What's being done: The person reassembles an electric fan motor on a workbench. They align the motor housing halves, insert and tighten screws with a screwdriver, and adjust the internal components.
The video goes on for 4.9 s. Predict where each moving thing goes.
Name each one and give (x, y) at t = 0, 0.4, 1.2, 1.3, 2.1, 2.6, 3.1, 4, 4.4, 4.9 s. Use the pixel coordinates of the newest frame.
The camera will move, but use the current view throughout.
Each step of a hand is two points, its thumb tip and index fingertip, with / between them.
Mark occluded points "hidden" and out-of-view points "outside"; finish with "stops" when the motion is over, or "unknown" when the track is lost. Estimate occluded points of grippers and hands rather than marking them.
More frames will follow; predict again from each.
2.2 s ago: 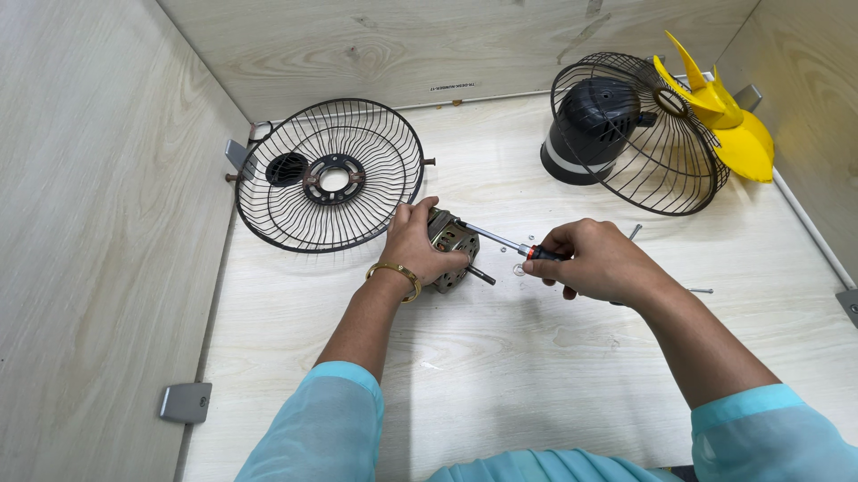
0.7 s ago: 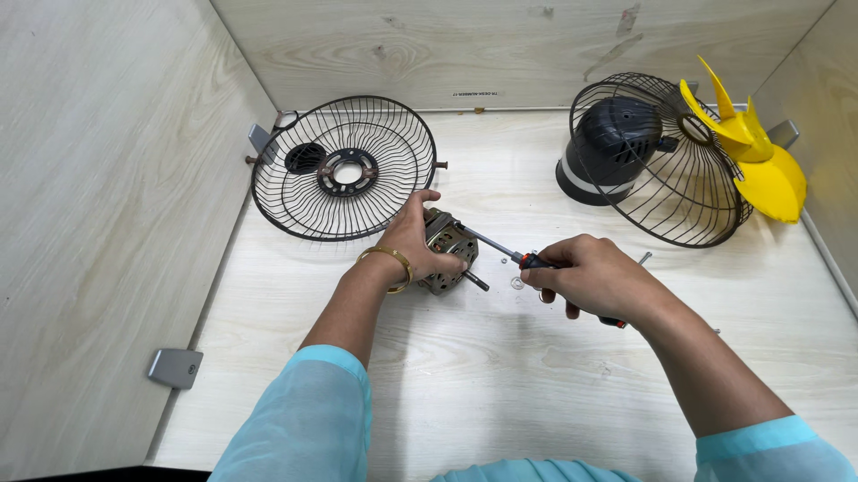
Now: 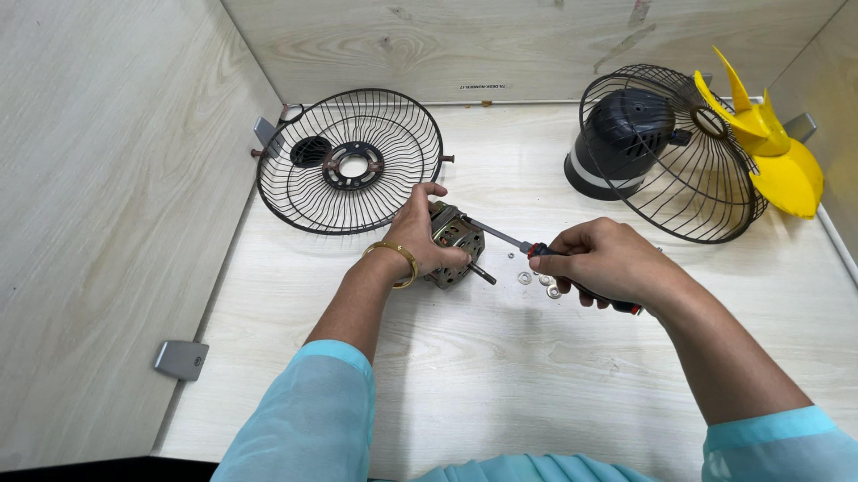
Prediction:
left hand: (468, 268)/(443, 193) (464, 270)/(442, 196) (463, 270)/(450, 210) (464, 270)/(449, 208) (463, 267)/(446, 208) (465, 266)/(448, 205) (467, 263)/(451, 204) (467, 265)/(454, 204) (467, 265)/(449, 196) (466, 265)/(448, 203)
right hand: (533, 268)/(556, 282) (538, 286)/(563, 277) (529, 269)/(545, 285) (525, 277)/(546, 285) (533, 288)/(552, 287) (529, 280)/(555, 276) (521, 281)/(555, 285) (548, 279)/(567, 271) (531, 281)/(562, 277) (531, 268)/(548, 283)

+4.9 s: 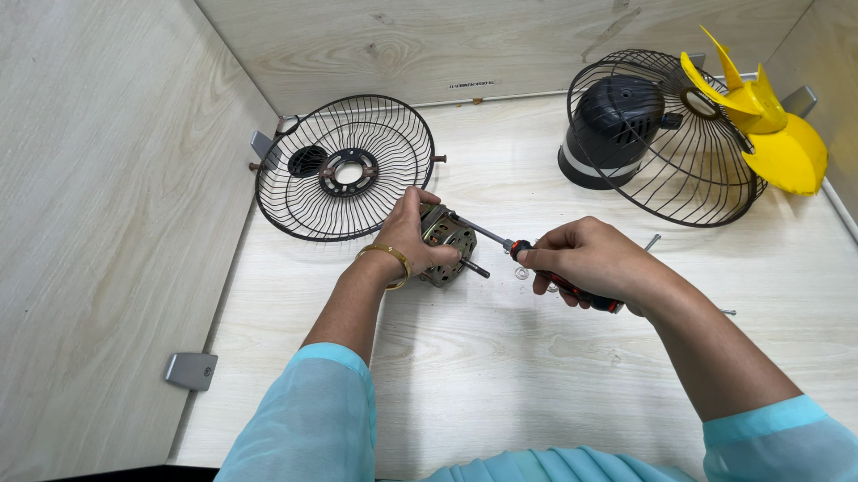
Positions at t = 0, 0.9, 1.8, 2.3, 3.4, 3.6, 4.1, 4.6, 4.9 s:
right hand: (516, 262)/(535, 277) (512, 283)/(536, 281) (536, 289)/(551, 264) (525, 261)/(536, 275) (519, 268)/(536, 285) (521, 290)/(544, 282) (515, 269)/(526, 283) (516, 288)/(533, 286) (525, 275)/(539, 263)

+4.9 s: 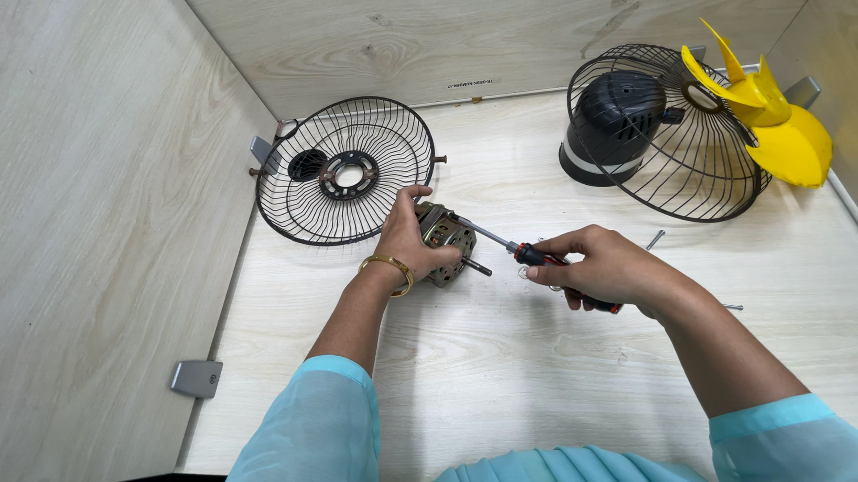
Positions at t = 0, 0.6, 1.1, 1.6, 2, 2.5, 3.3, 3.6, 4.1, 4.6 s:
right hand: (526, 276)/(539, 264) (528, 264)/(543, 263) (516, 276)/(538, 273) (512, 275)/(524, 283) (507, 263)/(518, 279) (523, 286)/(534, 269) (519, 290)/(539, 273) (520, 284)/(533, 273) (519, 248)/(520, 276) (515, 270)/(528, 270)

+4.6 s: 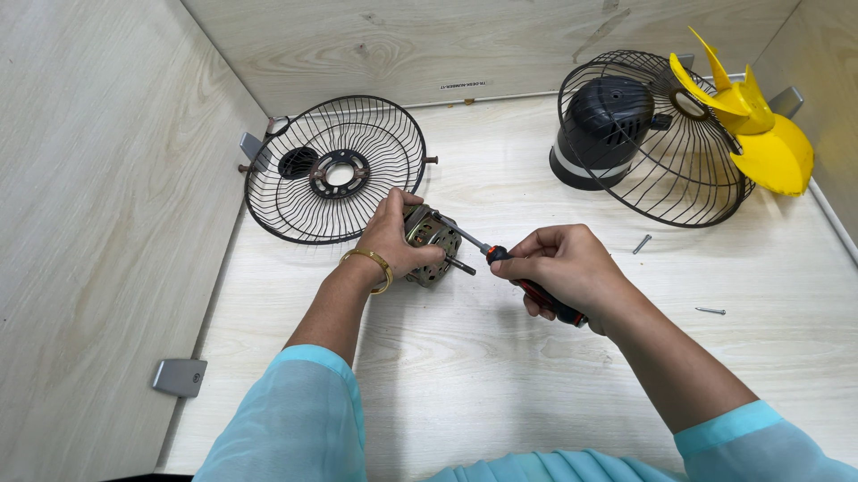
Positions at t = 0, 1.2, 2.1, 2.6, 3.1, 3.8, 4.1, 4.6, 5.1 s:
right hand: (501, 272)/(514, 272) (515, 268)/(513, 272) (516, 283)/(522, 265) (516, 252)/(509, 270) (520, 282)/(531, 270) (521, 280)/(535, 271) (518, 279)/(532, 270) (527, 285)/(543, 266) (518, 268)/(526, 271)

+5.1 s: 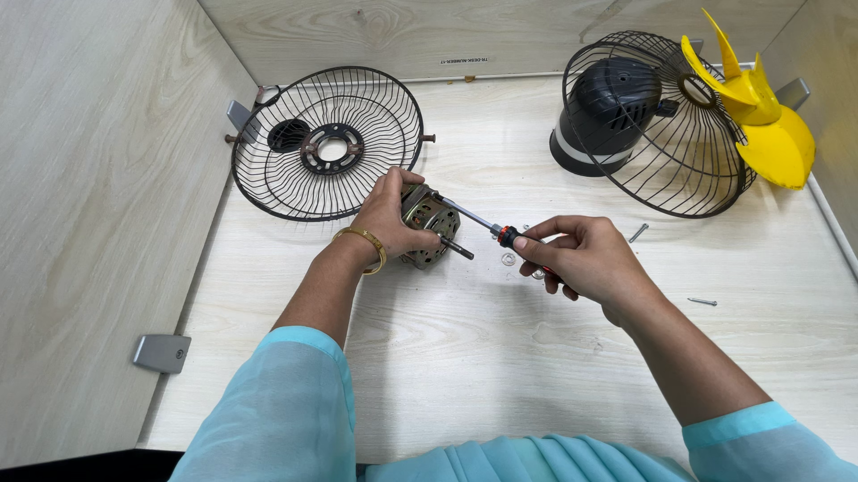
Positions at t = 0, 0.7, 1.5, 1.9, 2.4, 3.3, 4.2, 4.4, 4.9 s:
red and black screwdriver: (517, 242) (518, 248) (523, 229) (518, 243) (509, 240) (525, 214) (505, 188) (508, 214) (522, 246)
right hand: (516, 248)/(524, 251) (521, 240)/(521, 260) (523, 255)/(534, 239) (515, 244)/(517, 254) (520, 223)/(514, 242) (527, 210)/(503, 225) (491, 198)/(501, 195) (504, 223)/(511, 234) (508, 256)/(536, 261)

